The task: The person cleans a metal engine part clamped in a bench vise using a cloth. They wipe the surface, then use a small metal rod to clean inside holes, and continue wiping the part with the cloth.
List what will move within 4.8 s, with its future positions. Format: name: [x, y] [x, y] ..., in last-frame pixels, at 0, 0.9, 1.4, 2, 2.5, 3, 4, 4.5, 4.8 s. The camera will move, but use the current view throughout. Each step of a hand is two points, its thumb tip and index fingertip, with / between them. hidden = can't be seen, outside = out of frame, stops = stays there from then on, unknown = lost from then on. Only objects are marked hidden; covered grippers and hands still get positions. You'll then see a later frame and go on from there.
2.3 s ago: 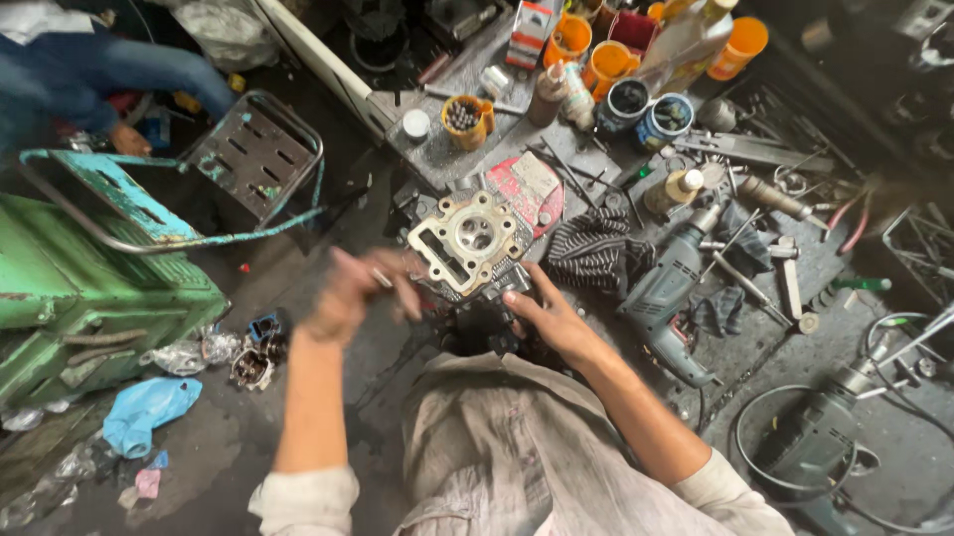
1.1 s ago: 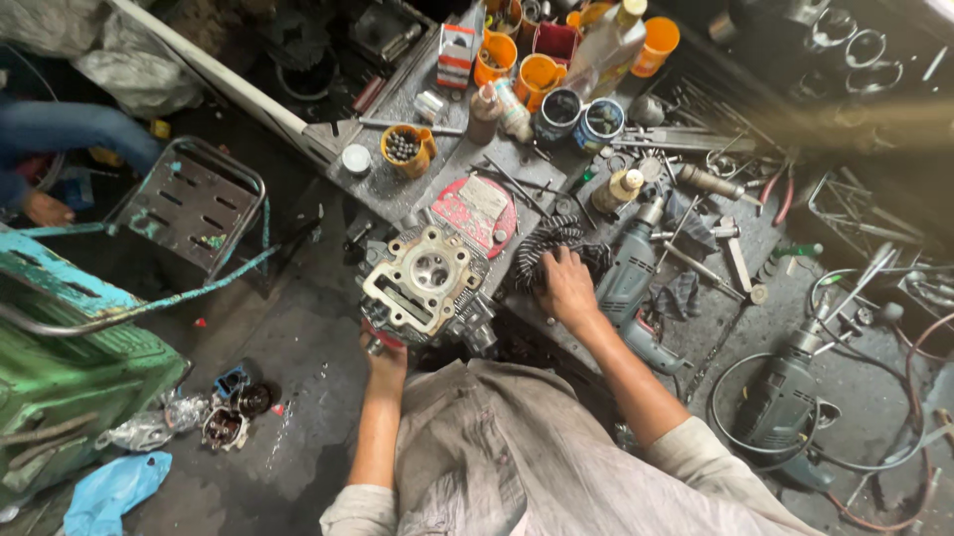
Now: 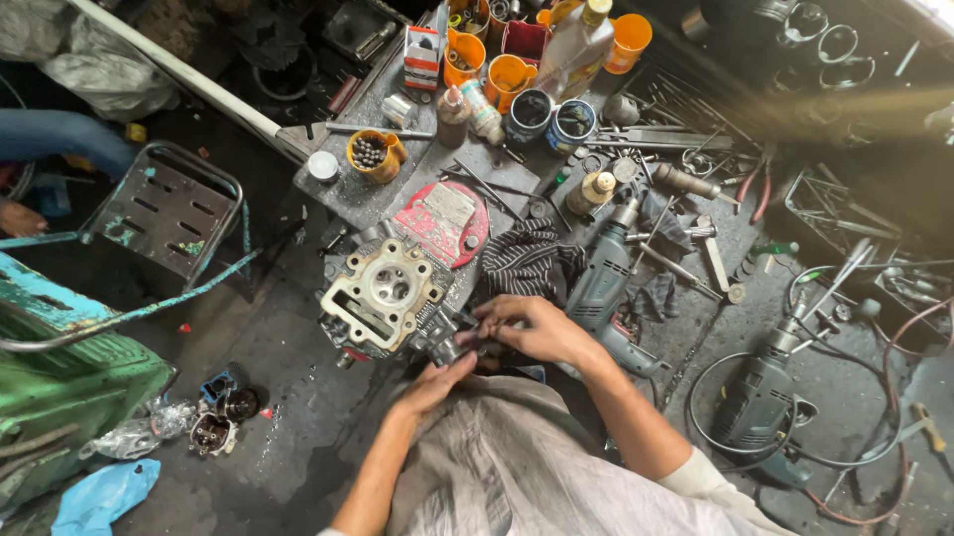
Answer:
small metal engine valve: hidden hidden hidden [375, 438] [455, 372] [443, 346] [431, 331] [424, 355] [412, 442]
left hand: [468, 359]/[475, 358] [382, 463]/[380, 459] [324, 486]/[329, 457] [363, 457]/[353, 446] [469, 376]/[460, 378] [468, 350]/[442, 352] [448, 337]/[410, 338] [429, 355]/[426, 360] [414, 448]/[408, 451]
right hand: [501, 319]/[489, 316] [507, 158]/[507, 149] [494, 156]/[512, 123] [523, 356]/[411, 319] [550, 392]/[492, 306] [494, 407]/[490, 307] [466, 383]/[470, 316] [495, 263]/[498, 204] [505, 174]/[522, 126]

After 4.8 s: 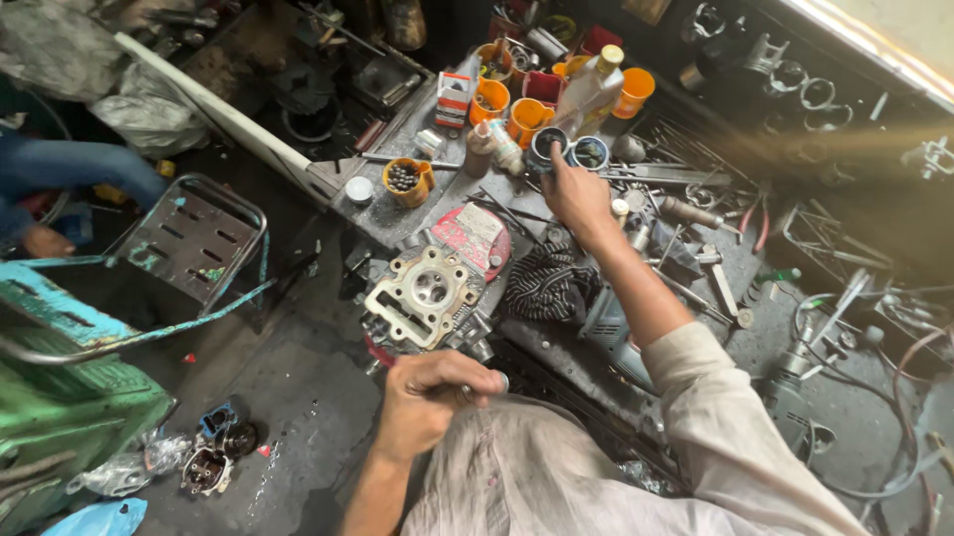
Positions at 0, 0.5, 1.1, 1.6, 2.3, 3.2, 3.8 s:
small metal engine valve: [486, 384] [439, 414] [470, 327] [468, 328] [472, 335] [458, 325] [460, 325]
left hand: [485, 394]/[486, 387] [442, 421]/[440, 414] [470, 333]/[465, 331] [465, 331]/[457, 335] [474, 342]/[458, 345] [459, 324]/[441, 327] [458, 327]/[441, 334]
right hand: [543, 181]/[558, 142] [524, 203]/[511, 202] [558, 341]/[490, 287] [536, 358]/[498, 296] [537, 361]/[501, 303] [501, 372]/[501, 295] [482, 387]/[505, 292]

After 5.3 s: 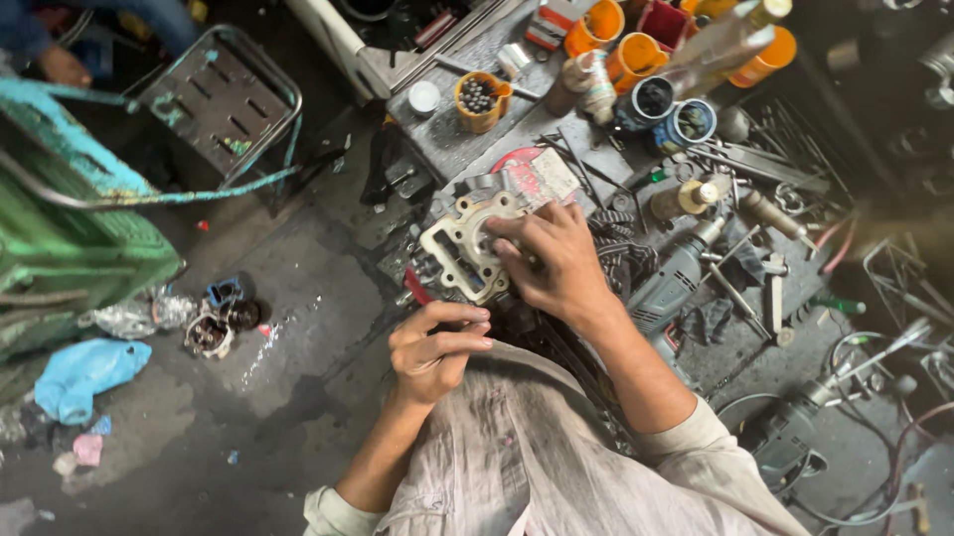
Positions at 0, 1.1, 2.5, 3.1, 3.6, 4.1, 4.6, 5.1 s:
left hand: [480, 326]/[484, 339] [512, 335]/[517, 339] [483, 345]/[505, 274] [469, 341]/[493, 262] [474, 327]/[490, 245] [478, 328]/[504, 242] [548, 436]/[561, 409] [529, 313]/[528, 290]
right hand: [503, 249]/[491, 222] [780, 182]/[786, 185] [505, 300]/[499, 283] [479, 316]/[476, 279] [484, 314]/[484, 265] [482, 308]/[486, 260] [536, 310]/[519, 292] [618, 256]/[608, 244]

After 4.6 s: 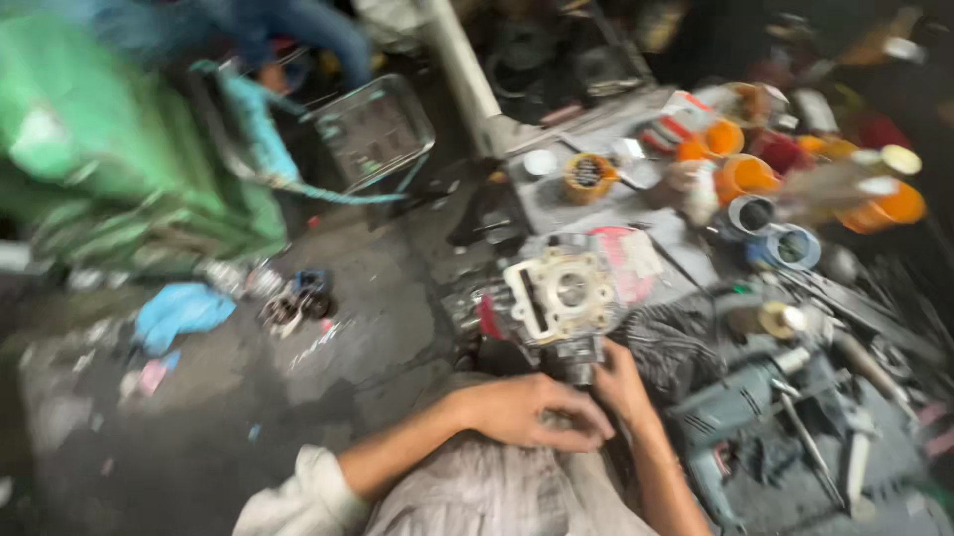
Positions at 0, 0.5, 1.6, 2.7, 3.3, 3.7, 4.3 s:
left hand: [579, 449]/[596, 434] [582, 364]/[587, 341] [553, 367]/[558, 353] [549, 341]/[569, 323] [561, 345]/[570, 327] [560, 354]/[573, 334] [578, 368]/[580, 352]
right hand: [590, 361]/[578, 340] [683, 328]/[676, 315] [523, 205]/[532, 169] [583, 297]/[580, 274] [582, 310]/[591, 261] [652, 344]/[658, 321] [624, 398]/[626, 378]

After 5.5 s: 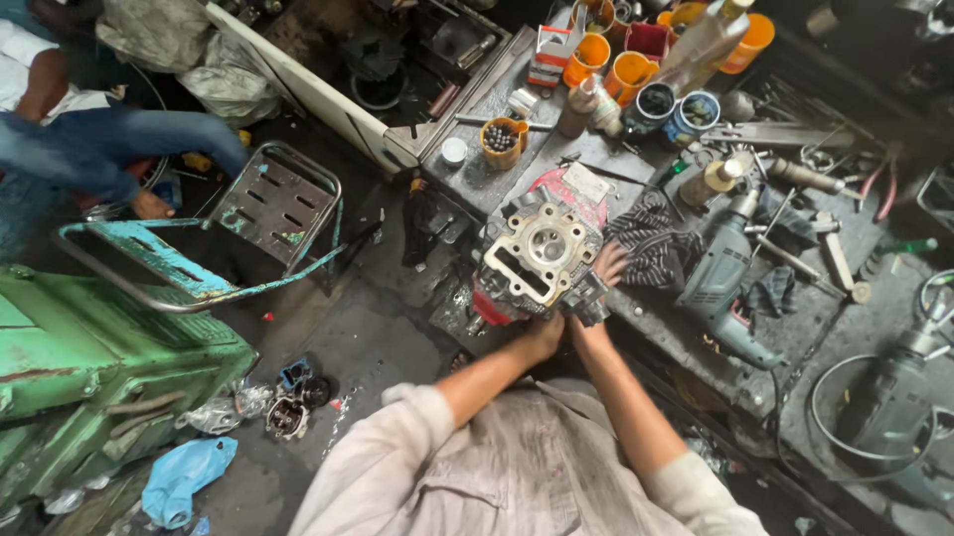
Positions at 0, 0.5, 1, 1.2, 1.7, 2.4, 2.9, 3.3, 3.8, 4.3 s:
right hand: [586, 258]/[602, 243] [582, 237]/[635, 209] [570, 250]/[613, 221] [574, 249]/[610, 217] [584, 231]/[629, 208] [567, 253]/[615, 224] [585, 233]/[630, 210] [593, 230]/[632, 207] [510, 150]/[493, 135] [454, 176]/[439, 135]

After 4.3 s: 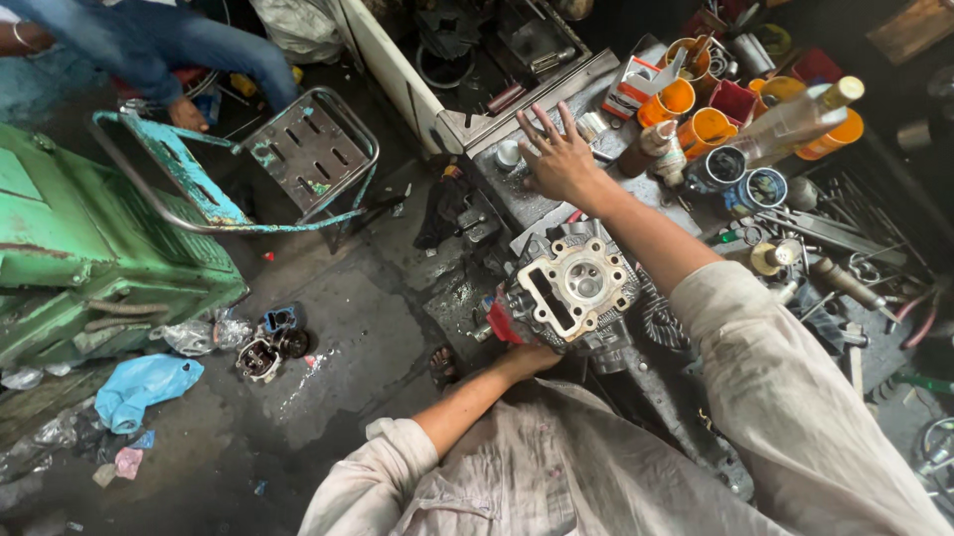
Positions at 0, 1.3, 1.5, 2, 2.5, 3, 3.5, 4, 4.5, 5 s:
small metal engine valve: [589, 286] [586, 285] [585, 287] [592, 289] [597, 291] [602, 292] [605, 294] [605, 295] [611, 297] [613, 300]
left hand: [580, 338]/[586, 315] [591, 334]/[593, 312] [591, 337]/[595, 313] [615, 320]/[634, 302] [615, 327]/[638, 318] [629, 323]/[656, 310] [633, 335]/[646, 322] [630, 338]/[637, 322] [632, 334]/[644, 318] [636, 335]/[658, 325]
right hand: [516, 187]/[513, 141] [625, 320]/[619, 278] [628, 322]/[627, 271] [609, 326]/[634, 311] [611, 310]/[666, 293] [630, 310]/[668, 287] [664, 308]/[704, 296] [679, 306]/[715, 294] [658, 320]/[714, 302] [657, 317]/[705, 298]

